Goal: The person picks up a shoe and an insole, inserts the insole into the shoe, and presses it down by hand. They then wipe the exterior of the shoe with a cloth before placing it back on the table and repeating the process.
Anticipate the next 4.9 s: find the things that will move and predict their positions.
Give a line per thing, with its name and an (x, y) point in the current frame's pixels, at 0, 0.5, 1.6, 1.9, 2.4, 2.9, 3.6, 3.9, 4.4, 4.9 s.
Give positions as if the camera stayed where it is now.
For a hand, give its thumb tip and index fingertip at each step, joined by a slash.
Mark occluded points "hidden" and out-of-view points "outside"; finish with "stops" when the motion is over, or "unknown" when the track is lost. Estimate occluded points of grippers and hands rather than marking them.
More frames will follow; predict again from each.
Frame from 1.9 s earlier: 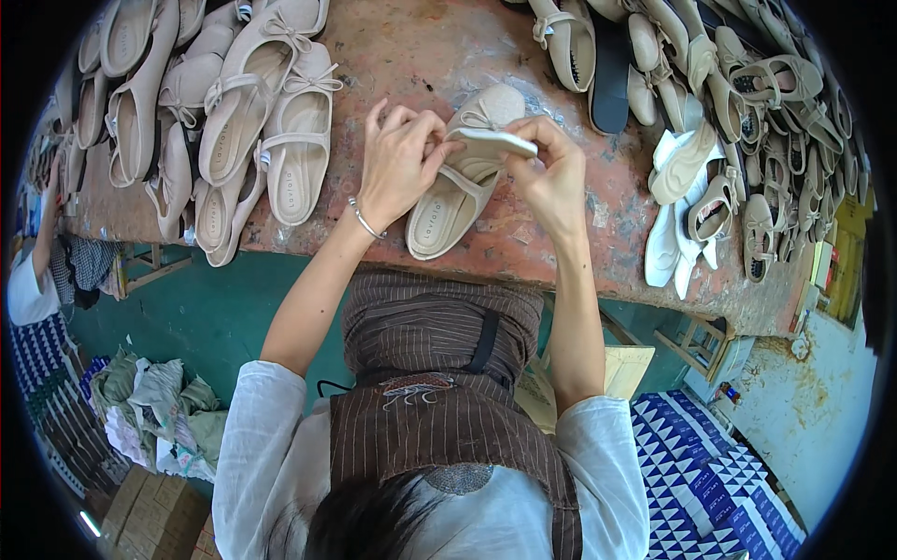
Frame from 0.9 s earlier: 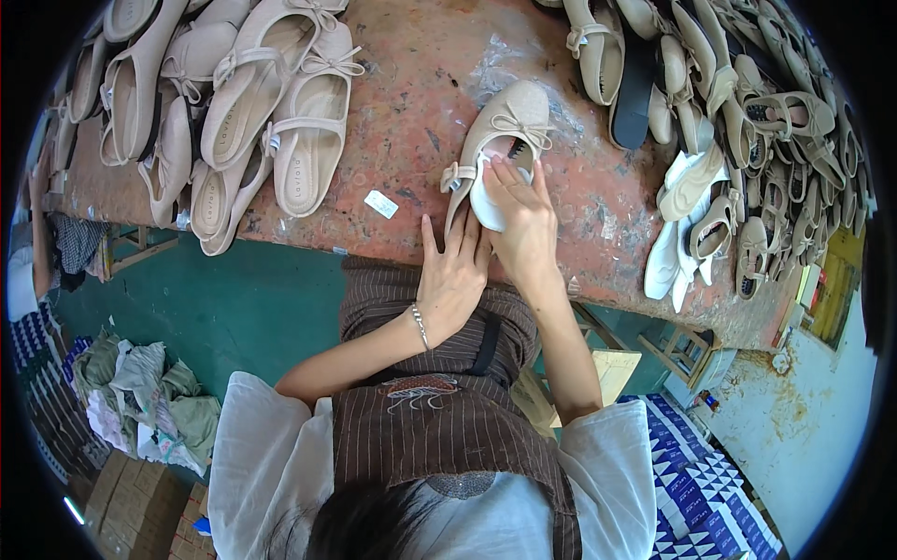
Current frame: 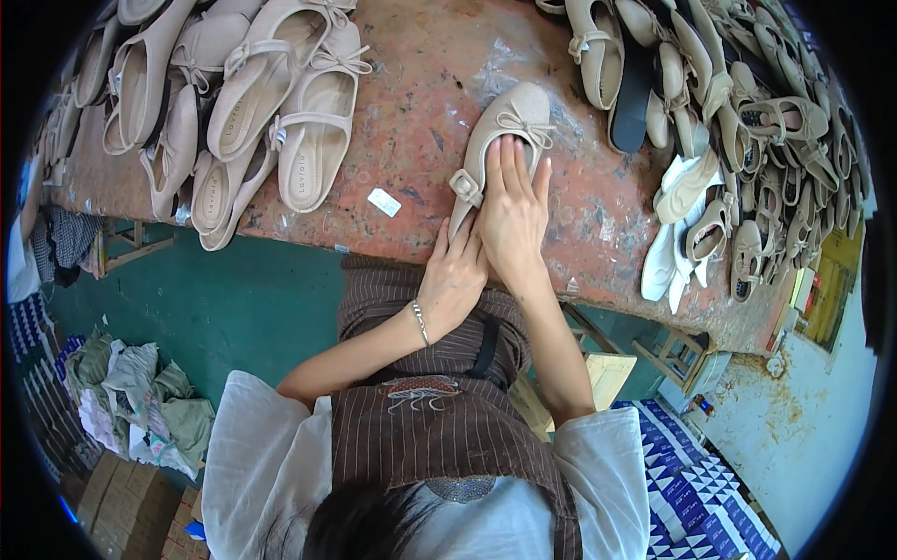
beige flat shoe with bow: (596, 50) (596, 50) (596, 50) (585, 30) (493, 103) stops
beige insole with white underside: hidden hidden (666, 187) (668, 203) (616, 202) (720, 246) (735, 287) (749, 354) (727, 277) (747, 326)
beige insole with white underside: hidden hidden hidden hidden hidden hidden (672, 259) (668, 245) (632, 254) (620, 156)
right hand: (500, 172)/(504, 132) (497, 168)/(505, 141) (672, 166)/(692, 183) (665, 185)/(676, 190) (615, 198)/(618, 194) (723, 240)/(723, 232) (750, 312)/(756, 302) (758, 374)/(767, 381) (728, 276)/(738, 265) (772, 352)/(781, 348)

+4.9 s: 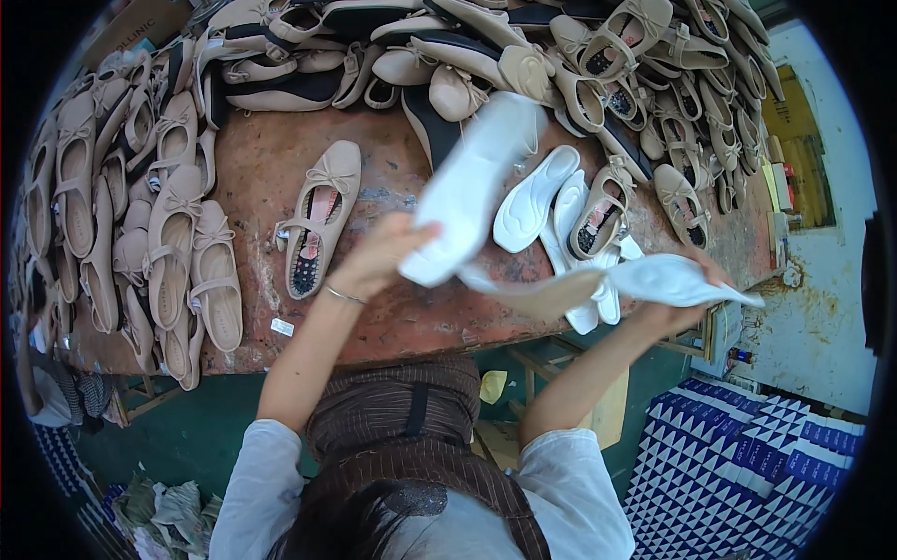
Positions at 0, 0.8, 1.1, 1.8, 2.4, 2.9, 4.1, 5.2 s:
beige flat shoe with bow: (321, 220) (321, 220) (321, 220) (350, 301) (340, 301) (343, 304) (379, 277) (378, 272)
beige insole with white underside: (680, 284) (711, 285) (591, 292) (440, 307) (359, 305) (355, 309) (382, 314) (380, 270)
beige insole with white underside: (469, 193) (497, 227) (517, 234) stops
left hand: (444, 224)/(454, 232) (523, 207)/(538, 194) (461, 147)/(447, 137) (312, 342)/(298, 331) (306, 318)/(281, 300) (307, 306)/(292, 299) (403, 370)/(400, 332) (403, 371)/(397, 340)
right hand: (725, 294)/(740, 281) (741, 277)/(738, 259) (615, 272)/(594, 249) (436, 321)/(419, 295) (346, 314)/(334, 306) (342, 321)/(325, 308) (375, 339)/(371, 305) (371, 294)/(367, 264)

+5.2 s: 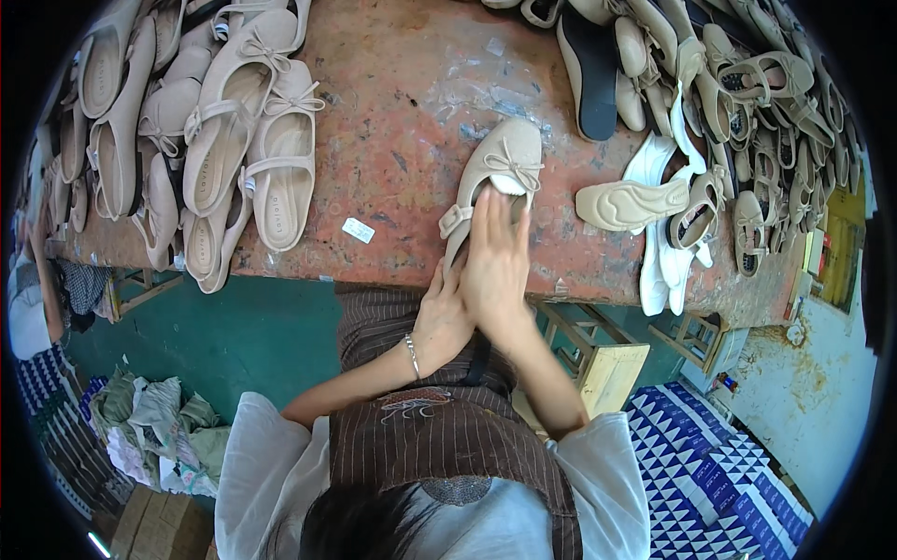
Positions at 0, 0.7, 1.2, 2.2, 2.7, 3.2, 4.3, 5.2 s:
beige insole with white underside: (502, 193) (481, 187) hidden hidden hidden hidden hidden hidden
beige insole with white underside: (634, 203) (634, 203) (616, 197) (652, 253) (565, 228) (449, 196) (431, 191) (483, 216)
beige flat shoe with bow: (589, 76) (589, 76) (589, 76) (444, 190) (454, 190) (437, 193) (440, 194) (482, 178)
left hand: (477, 306)/(478, 270) (480, 273)/(481, 244) unknown
right hand: (483, 217)/(489, 182) (474, 191)/(475, 178) (631, 186)/(659, 211) (680, 214)/(663, 182) (546, 230)/(542, 198) (432, 211)/(419, 199) (429, 222)/(391, 207) (487, 230)/(489, 216)

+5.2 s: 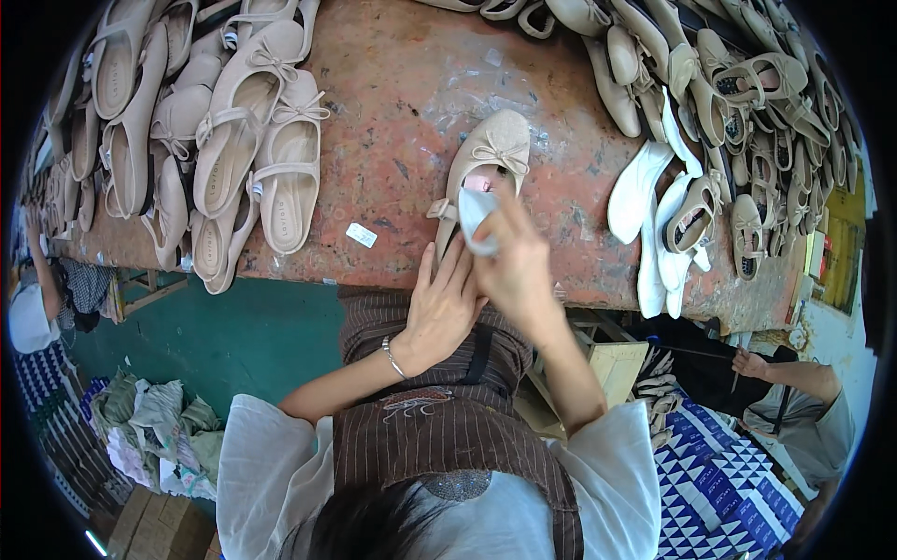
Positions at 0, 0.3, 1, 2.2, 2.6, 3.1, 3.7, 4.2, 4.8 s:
beige insole with white underside: (479, 220) (489, 182) hidden (194, 40) stops
beige flat shoe with bow: (481, 185) (480, 183) (482, 177) (184, 23) stops
beige insole with white underside: (636, 190) (636, 190) (636, 190) (608, 217) (591, 245) (555, 270) (445, 220) (448, 223) (471, 215)
beige flat shoe with bow: (622, 53) (622, 53) (622, 53) (621, 24) (465, 64) (435, 212) (442, 215) (446, 217) (469, 212)
left hand: (477, 298)/(477, 257) (466, 289)/(469, 250) (468, 285)/(468, 254) (619, 31)/(648, 30) (439, 125)/(449, 113) (368, 218)/(350, 197) (390, 203)/(367, 174) (380, 184)/(374, 177) (411, 247)/(401, 250)
right hand: (485, 235)/(487, 221) (482, 197)/(480, 159) (476, 195)/(484, 165) (613, 207)/(611, 182) (628, 222)/(593, 194) (528, 271)/(525, 242) (427, 226)/(419, 210) (417, 230)/(399, 205) (505, 185)/(514, 153)

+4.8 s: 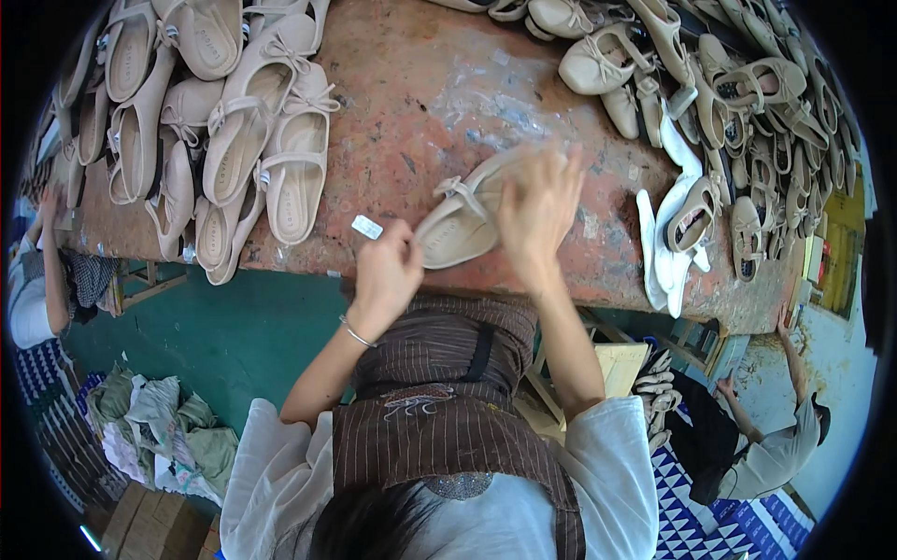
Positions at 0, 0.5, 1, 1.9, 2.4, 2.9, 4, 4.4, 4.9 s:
beige insole with white underside: (476, 210) (497, 240) (512, 191) (504, 192) hidden hidden hidden hidden hidden
beige flat shoe with bow: (474, 207) (499, 199) (502, 194) (490, 185) hidden hidden hidden hidden hidden
beige flat shoe with bow: (607, 59) (607, 59) (607, 59) (607, 59) (607, 59) (598, 73) (477, 168) (467, 196) (447, 231)
beige insole with white underside: (650, 252) (650, 252) (650, 252) (650, 252) (651, 219) (637, 234) (591, 202) stops
beige insole with white underside: (670, 231) (670, 231) (670, 231) (670, 231) (670, 231) (670, 231) (678, 238) (701, 159) (558, 220)
beige insole with white underside: (678, 143) (678, 143) (678, 143) (678, 143) (678, 143) (678, 143) (678, 143) (644, 179) (653, 187)
left hand: (416, 241)/(406, 245) (476, 305)/(480, 268) (480, 303)/(482, 268) (481, 267)/(482, 240) unknown
right hand: (510, 182)/(520, 149) (485, 262)/(491, 222) (502, 212)/(512, 185) (505, 205)/(499, 196) (655, 239)/(654, 234) (669, 228)/(641, 198) (663, 202)/(669, 193) (707, 178)/(704, 166) (556, 242)/(572, 187)

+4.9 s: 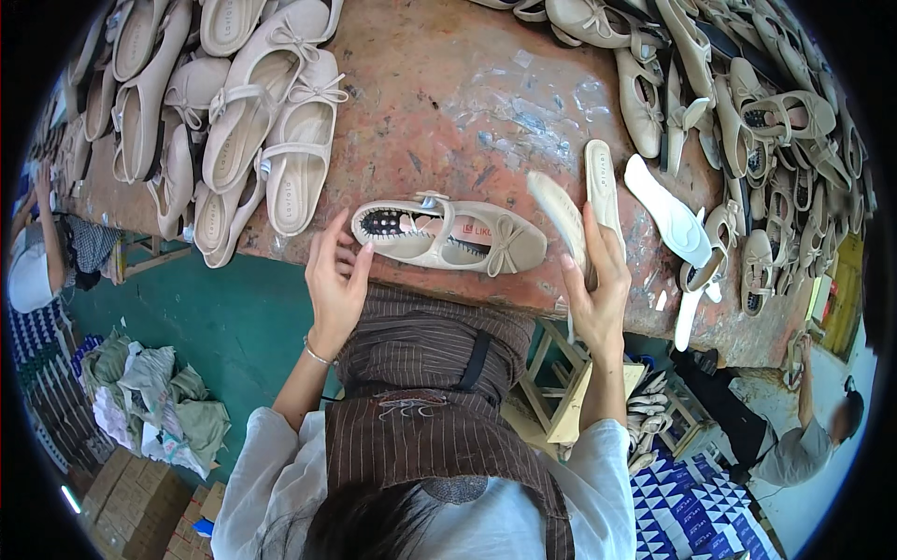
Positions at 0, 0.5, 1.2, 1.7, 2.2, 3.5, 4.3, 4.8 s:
beige flat shoe with bow: (448, 235) (450, 234) (450, 230) (455, 227) (483, 200) (483, 182) (405, 61) hidden
beige insole with white underside: (563, 238) (469, 247) (448, 238) (445, 232) (491, 202) (489, 176) hidden hidden
left hand: (368, 246)/(352, 214) (396, 247)/(366, 197) (394, 222)/(376, 209) (382, 205)/(377, 204) (458, 289)/(450, 283) (466, 284)/(469, 252) (362, 163)/(364, 130) unknown
right hand: (560, 260)/(583, 204) (467, 258)/(453, 239) (441, 249)/(431, 233) (452, 253)/(432, 225) (516, 193)/(528, 168) (473, 202)/(480, 176) (659, 307)/(668, 293) (697, 294)/(706, 285)

